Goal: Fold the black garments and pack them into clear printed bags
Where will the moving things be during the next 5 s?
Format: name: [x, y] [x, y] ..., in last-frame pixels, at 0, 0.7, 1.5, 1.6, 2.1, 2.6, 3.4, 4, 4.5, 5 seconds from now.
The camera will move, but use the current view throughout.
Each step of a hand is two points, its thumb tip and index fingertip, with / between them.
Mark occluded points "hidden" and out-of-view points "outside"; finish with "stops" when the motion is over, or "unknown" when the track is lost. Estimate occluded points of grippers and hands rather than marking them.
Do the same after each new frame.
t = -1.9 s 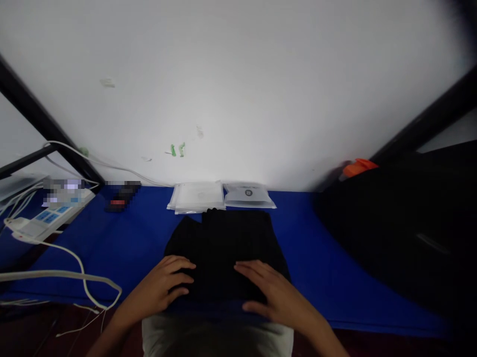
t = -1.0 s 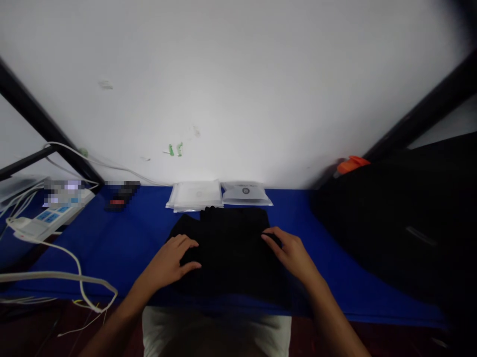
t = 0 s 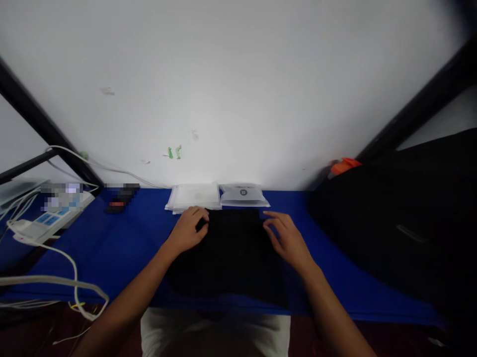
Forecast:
black garment: [230, 228] [221, 237] [216, 239] [212, 237] [224, 243] [223, 245] [237, 248] [240, 259] [239, 261] [238, 253]
clear printed bag: [195, 196] [195, 196] [195, 196] [195, 196] [195, 196] [195, 196] [195, 196] [196, 197] [204, 208] [223, 234]
left hand: [204, 227]/[209, 224] [179, 237]/[183, 239] [173, 237]/[170, 235] [167, 225]/[158, 220] [191, 242]/[194, 237] [183, 243]/[177, 238] [221, 252]/[232, 244] [188, 207]/[192, 205] [190, 226]/[210, 209] [211, 267]/[241, 241]
right hand: [266, 229]/[263, 229] [261, 244]/[258, 238] [267, 242]/[265, 237] [269, 241]/[267, 237] [269, 241]/[267, 238] [269, 242]/[266, 240] [252, 254]/[253, 236] [261, 278]/[243, 266] [255, 279]/[234, 261] [245, 260]/[224, 244]

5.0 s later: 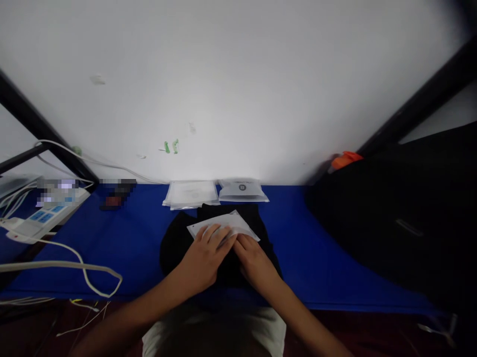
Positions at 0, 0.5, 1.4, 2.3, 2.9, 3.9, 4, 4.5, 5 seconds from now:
black garment: [237, 248] [230, 245] [219, 249] hidden hidden hidden hidden hidden hidden
black garment: hidden hidden hidden [223, 262] [223, 262] [227, 222] [227, 221] [227, 243] [219, 237]
clear printed bag: [222, 229] [223, 239] [217, 238] [237, 178] [244, 184] stops
left hand: [210, 262]/[240, 236] [207, 267]/[234, 249] [201, 248]/[207, 251] [194, 270]/[198, 253] [185, 286]/[192, 280] [202, 212]/[203, 204] [204, 213]/[206, 205] [200, 255]/[202, 256] [177, 225]/[179, 221]
right hand: [244, 254]/[223, 239] [229, 247]/[222, 240] [226, 247]/[223, 249] [257, 191]/[243, 176] [242, 223]/[233, 207] [251, 211]/[246, 205] [251, 211]/[245, 206] [263, 246]/[258, 245] [252, 247]/[248, 243]

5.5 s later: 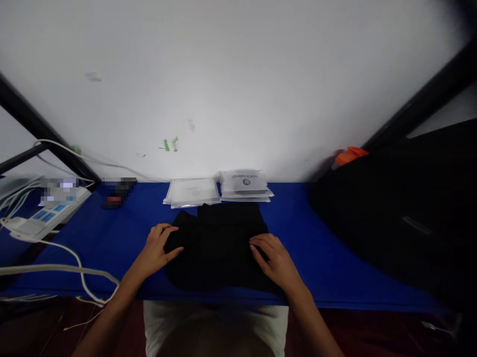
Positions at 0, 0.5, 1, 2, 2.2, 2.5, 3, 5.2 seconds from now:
black garment: [218, 239] [207, 232] [218, 241] [232, 246] [231, 252] [232, 254] [232, 258] hidden
clear printed bag: [193, 190] [193, 190] [193, 190] [193, 190] [193, 190] [193, 191] [190, 193] [221, 234]
left hand: [179, 245]/[178, 233] [164, 216]/[147, 204] [188, 238]/[177, 230] [213, 251]/[222, 245] [224, 266]/[230, 253] [192, 204]/[195, 203] [178, 205]/[187, 197] [210, 267]/[236, 251]
right hand: [254, 247]/[249, 244] [263, 243]/[258, 240] [262, 243]/[257, 242] [245, 259]/[246, 230] [248, 269]/[228, 252] [252, 279]/[236, 271] [256, 280]/[229, 262] unknown

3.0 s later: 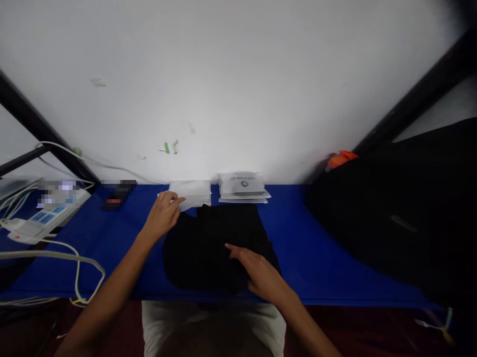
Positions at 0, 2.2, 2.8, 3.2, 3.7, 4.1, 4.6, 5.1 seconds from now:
black garment: [231, 258] hidden [226, 244] [222, 243] hidden hidden hidden hidden
clear printed bag: [189, 194] [220, 233] [214, 237] [216, 235] [211, 236] [211, 242] [237, 186] [246, 179]
left hand: [177, 206]/[186, 199] [209, 267]/[235, 250] [214, 259]/[220, 260] [203, 255]/[213, 258] [201, 250]/[208, 253] [184, 242]/[187, 244] [198, 260]/[202, 255] [194, 287]/[200, 278]

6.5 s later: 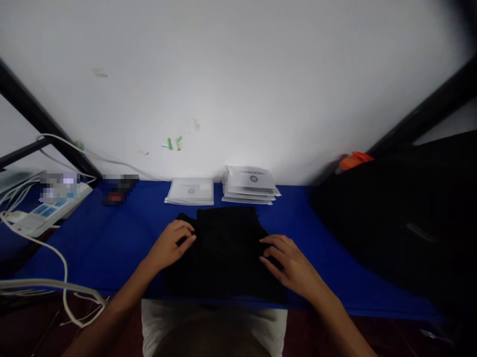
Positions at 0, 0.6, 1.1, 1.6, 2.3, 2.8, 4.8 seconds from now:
black garment: [226, 240] [219, 239] [218, 242] [208, 237] [222, 244] [238, 246] hidden
clear printed bag: [191, 190] [191, 190] [191, 190] [191, 190] [191, 190] [191, 190] [212, 235]
left hand: [191, 236]/[191, 238] [175, 231]/[179, 231] [178, 247]/[178, 236] [165, 216]/[151, 207] [182, 237]/[176, 235] [219, 253]/[225, 247] [207, 271]/[230, 245]
right hand: [264, 256]/[263, 258] [258, 247]/[253, 243] [261, 248]/[258, 246] [273, 248]/[267, 245] [271, 247]/[267, 246] [258, 256]/[257, 238] unknown

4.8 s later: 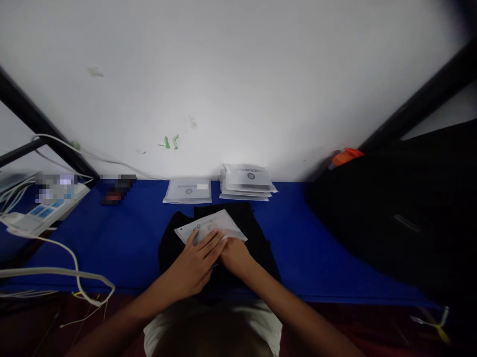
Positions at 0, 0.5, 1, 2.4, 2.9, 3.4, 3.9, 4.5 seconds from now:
black garment: hidden hidden hidden hidden [218, 253] [218, 253] [214, 244] [220, 232]
clear printed bag: [211, 230] [213, 228] [213, 234] [207, 235] [231, 172] [242, 171] stops
left hand: [207, 266]/[228, 239] [190, 260]/[218, 229] [195, 257]/[219, 242] [189, 254]/[193, 258] [201, 278]/[202, 259] [186, 302]/[200, 268] [177, 246]/[179, 242] [191, 223]/[193, 222]

